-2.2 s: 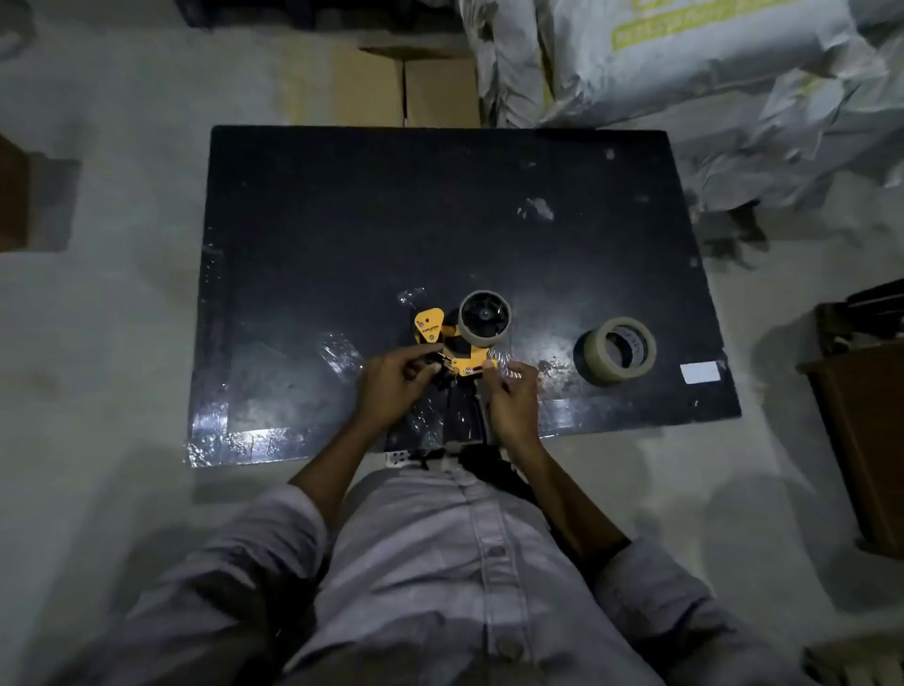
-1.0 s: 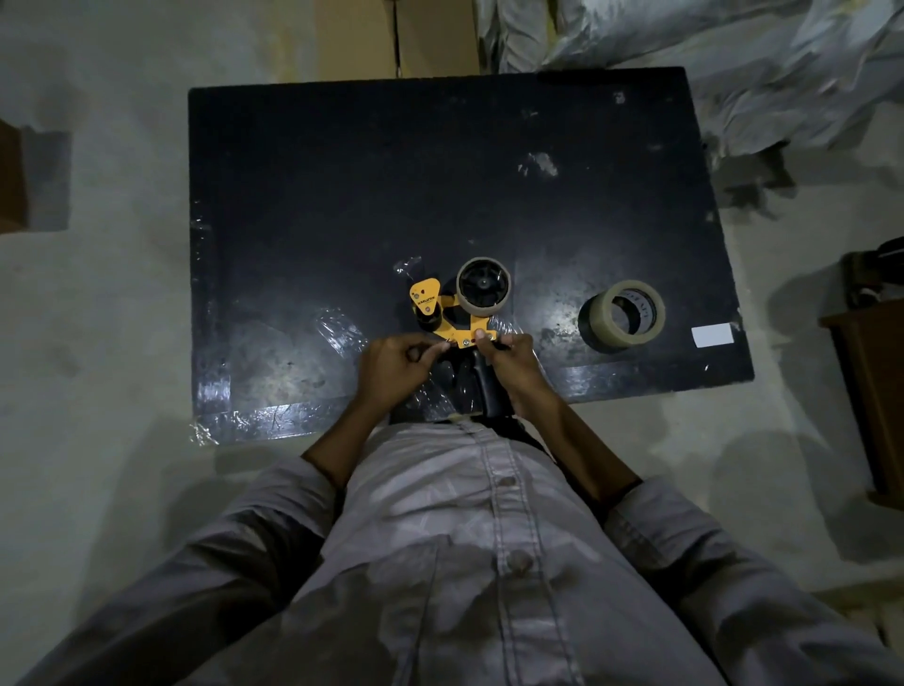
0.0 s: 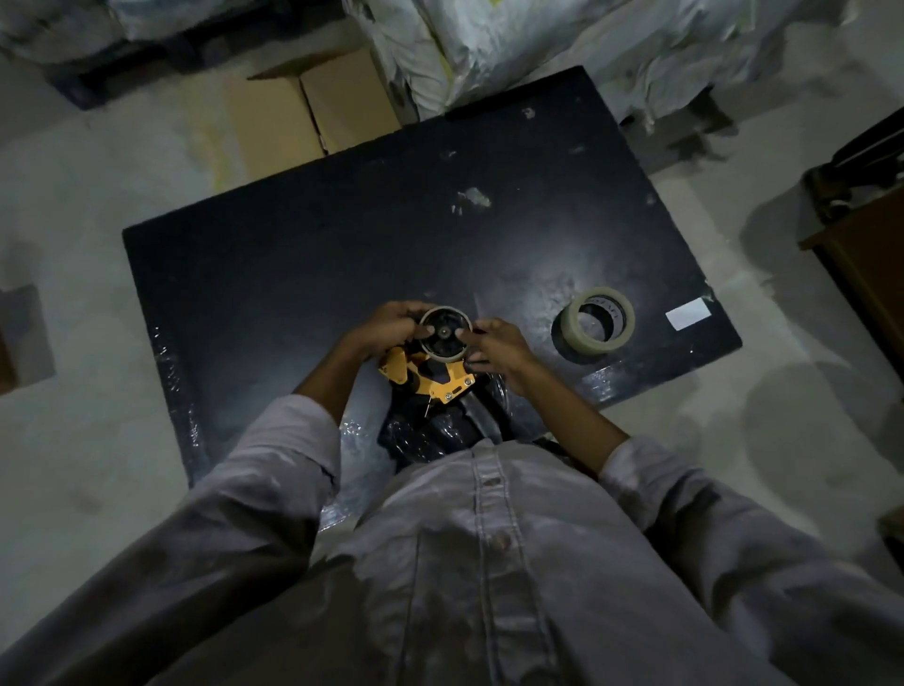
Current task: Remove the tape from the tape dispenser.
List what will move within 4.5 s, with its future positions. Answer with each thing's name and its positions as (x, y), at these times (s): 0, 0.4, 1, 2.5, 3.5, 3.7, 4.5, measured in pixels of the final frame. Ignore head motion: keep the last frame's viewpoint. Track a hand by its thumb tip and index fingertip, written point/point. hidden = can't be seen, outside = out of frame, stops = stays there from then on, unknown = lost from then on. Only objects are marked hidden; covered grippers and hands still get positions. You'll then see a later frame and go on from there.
yellow and black tape dispenser: (444, 379) (445, 380) (447, 383) (446, 384) (455, 387) stops
left hand: (425, 328)/(435, 309) (436, 334)/(437, 316) (435, 334)/(429, 328) (417, 317)/(424, 328) (412, 358)/(428, 335) (408, 361)/(426, 336) (429, 343)/(423, 338)

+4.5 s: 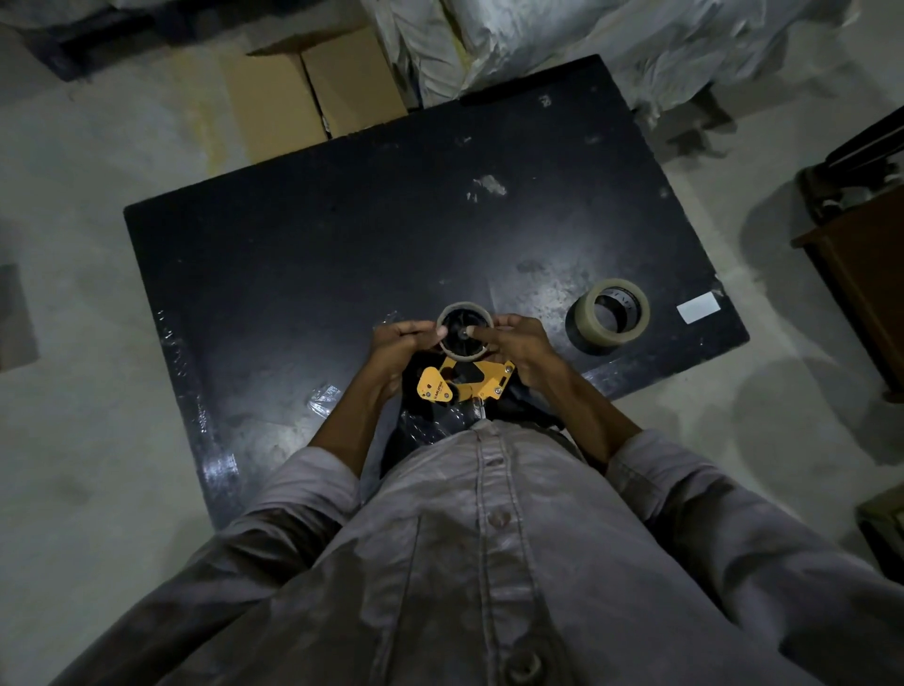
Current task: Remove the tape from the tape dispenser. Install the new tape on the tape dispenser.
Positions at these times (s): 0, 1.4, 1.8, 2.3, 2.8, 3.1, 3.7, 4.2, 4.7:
nearly empty tape roll: (465, 331) (457, 333) (458, 333) (446, 308) (484, 268) (510, 268) (522, 279) stops
full roll of packing tape: (612, 313) (612, 313) (612, 313) (612, 313) (612, 313) (612, 313) (609, 310) (543, 314) (492, 361)
left hand: (445, 332)/(437, 327) (428, 334)/(430, 332) (429, 337)/(429, 333) (413, 310)/(416, 311) (458, 265)/(462, 264) (493, 266)/(494, 263) (507, 286)/(496, 276) (503, 314)/(494, 313) (453, 339)/(447, 346)
right hand: (467, 330)/(481, 326) (457, 337)/(476, 326) (453, 338)/(475, 333) (468, 297)/(472, 291) (509, 274)/(509, 266) (520, 277)/(522, 263) (566, 327)/(610, 277) (506, 332)/(544, 270) (520, 332)/(510, 317)

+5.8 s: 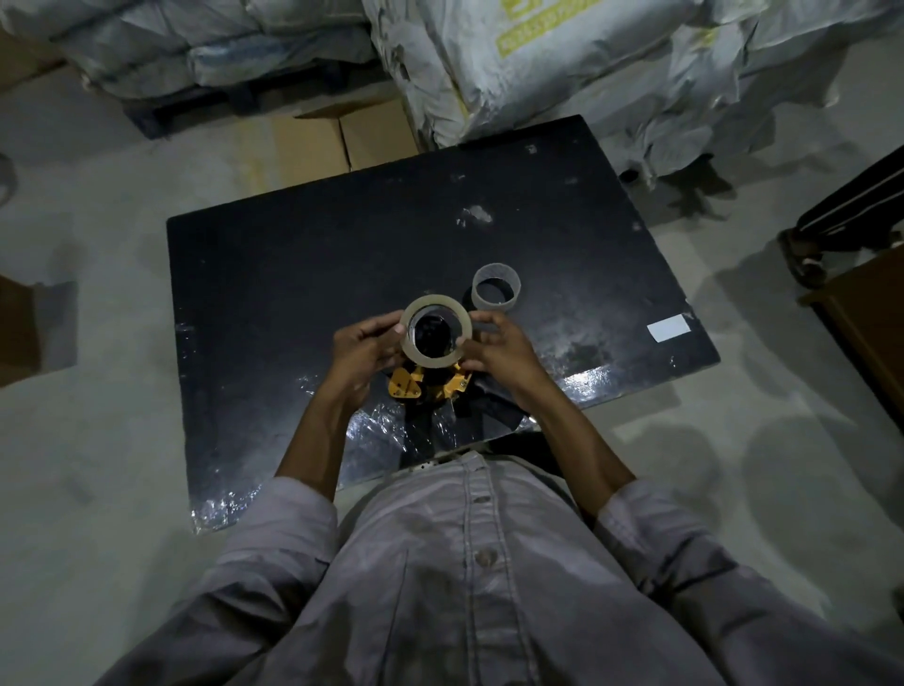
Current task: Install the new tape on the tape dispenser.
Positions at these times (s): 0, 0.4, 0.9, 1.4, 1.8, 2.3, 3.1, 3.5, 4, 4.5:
yellow and black tape dispenser: (444, 383) (444, 383) (444, 383) (443, 381) (452, 369) stops
full roll of packing tape: (435, 331) (432, 328) (422, 320) (425, 327) (460, 314) (461, 317) (461, 304) (452, 305) stops
left hand: (404, 326)/(404, 314) (400, 316)/(400, 311) (392, 315)/(393, 308) (399, 330)/(403, 314) (433, 297)/(450, 287) (416, 321)/(441, 286) (427, 319)/(426, 316) (417, 322)/(421, 321) (422, 322)/(415, 317) (418, 321)/(414, 309)
right hand: (460, 338)/(468, 319) (452, 324)/(461, 297) (436, 327)/(445, 292) (439, 334)/(451, 302) (454, 343)/(492, 314) (458, 346)/(495, 319) (464, 327)/(495, 307) (457, 326)/(488, 306) stops

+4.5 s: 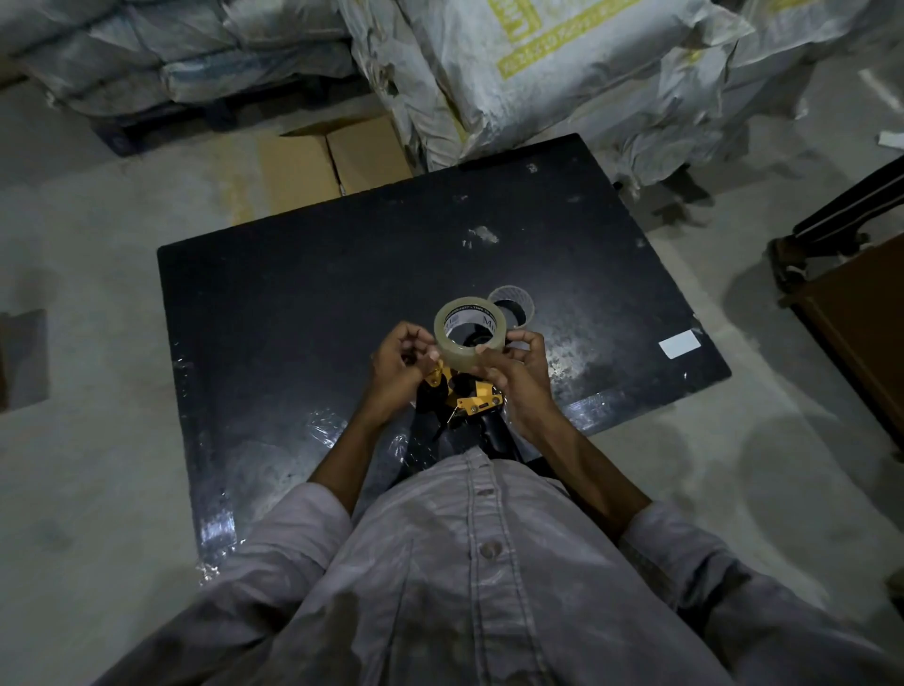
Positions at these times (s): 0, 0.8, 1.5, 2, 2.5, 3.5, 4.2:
full roll of packing tape: (470, 332) (478, 333) (482, 336) (482, 344) (492, 346) (472, 356) (469, 361)
left hand: (435, 349)/(433, 338) (466, 354)/(451, 333) (446, 321)/(444, 303) (456, 325)/(457, 320) (473, 330)/(479, 321) (451, 325)/(457, 336) (440, 336)/(449, 342)
right hand: (477, 350)/(503, 333) (501, 318)/(497, 308) (497, 331)/(503, 317) (500, 315)/(494, 320) (518, 317)/(504, 320) (503, 331)/(489, 328) (497, 331)/(487, 330)

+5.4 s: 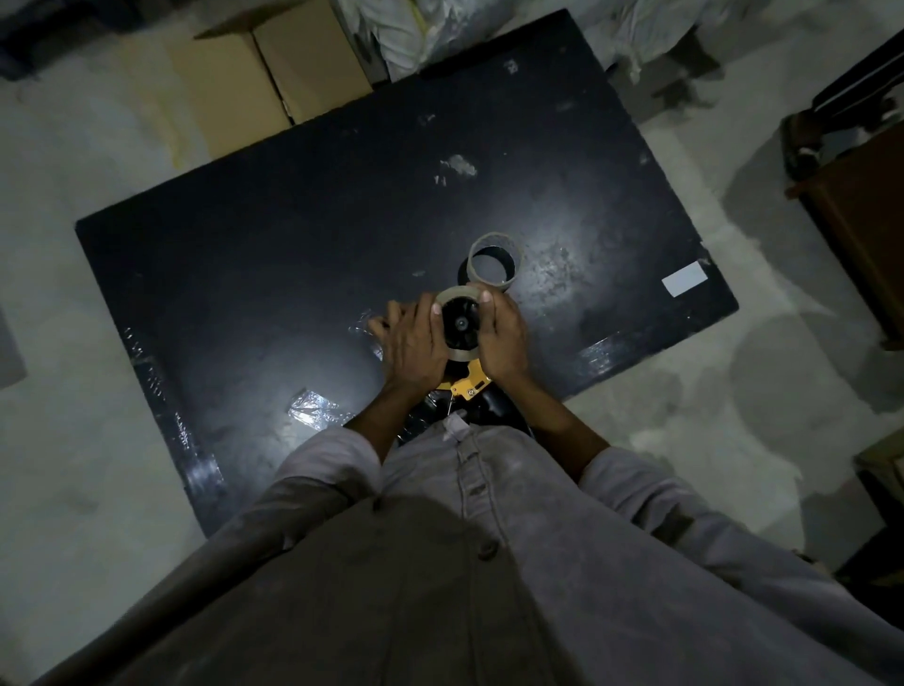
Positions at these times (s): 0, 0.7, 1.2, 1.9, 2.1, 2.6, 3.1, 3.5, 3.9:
left hand: (428, 301)/(434, 306) (428, 300)/(431, 308) (436, 304)/(434, 306) (430, 300)/(423, 297) (419, 317)/(411, 293) (428, 341)/(415, 306) (435, 347)/(429, 326) (434, 341)/(430, 332) (438, 352)/(430, 350)
right hand: (491, 292)/(476, 286) (483, 280)/(474, 295) (494, 289)/(482, 298) (477, 285)/(485, 282) (494, 302)/(504, 288) (474, 340)/(490, 306) (476, 347)/(476, 320) (478, 344)/(476, 316) (479, 368)/(490, 321)

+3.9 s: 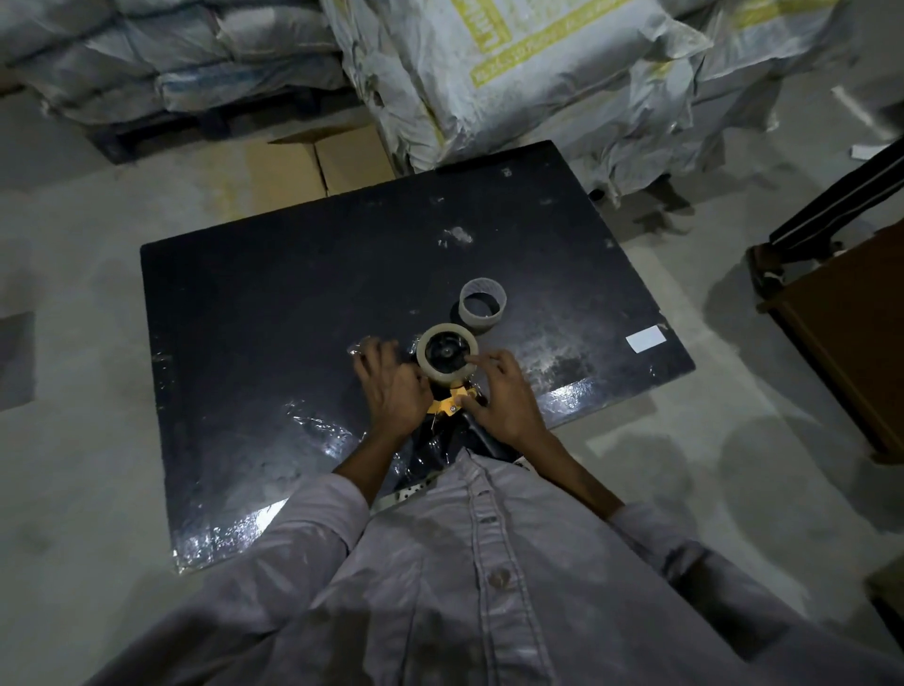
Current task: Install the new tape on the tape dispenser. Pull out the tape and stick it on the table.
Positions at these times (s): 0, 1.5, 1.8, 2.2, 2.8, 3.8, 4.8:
yellow and black tape dispenser: (448, 397) (438, 401) (437, 403) (432, 409) stops
full roll of packing tape: (448, 354) (437, 355) (429, 359) (421, 365) stops
left hand: (423, 380)/(416, 379) (396, 431)/(392, 436) (392, 444)/(395, 442) (394, 450)/(395, 449) (389, 451)/(392, 448) (373, 415)/(405, 436) (381, 424)/(406, 435)
right hand: (458, 394)/(471, 355) (464, 410)/(483, 393) (461, 411)/(479, 392) (428, 436)/(461, 378) (409, 424)/(451, 386) (466, 378)/(463, 410) (465, 388)/(467, 407)

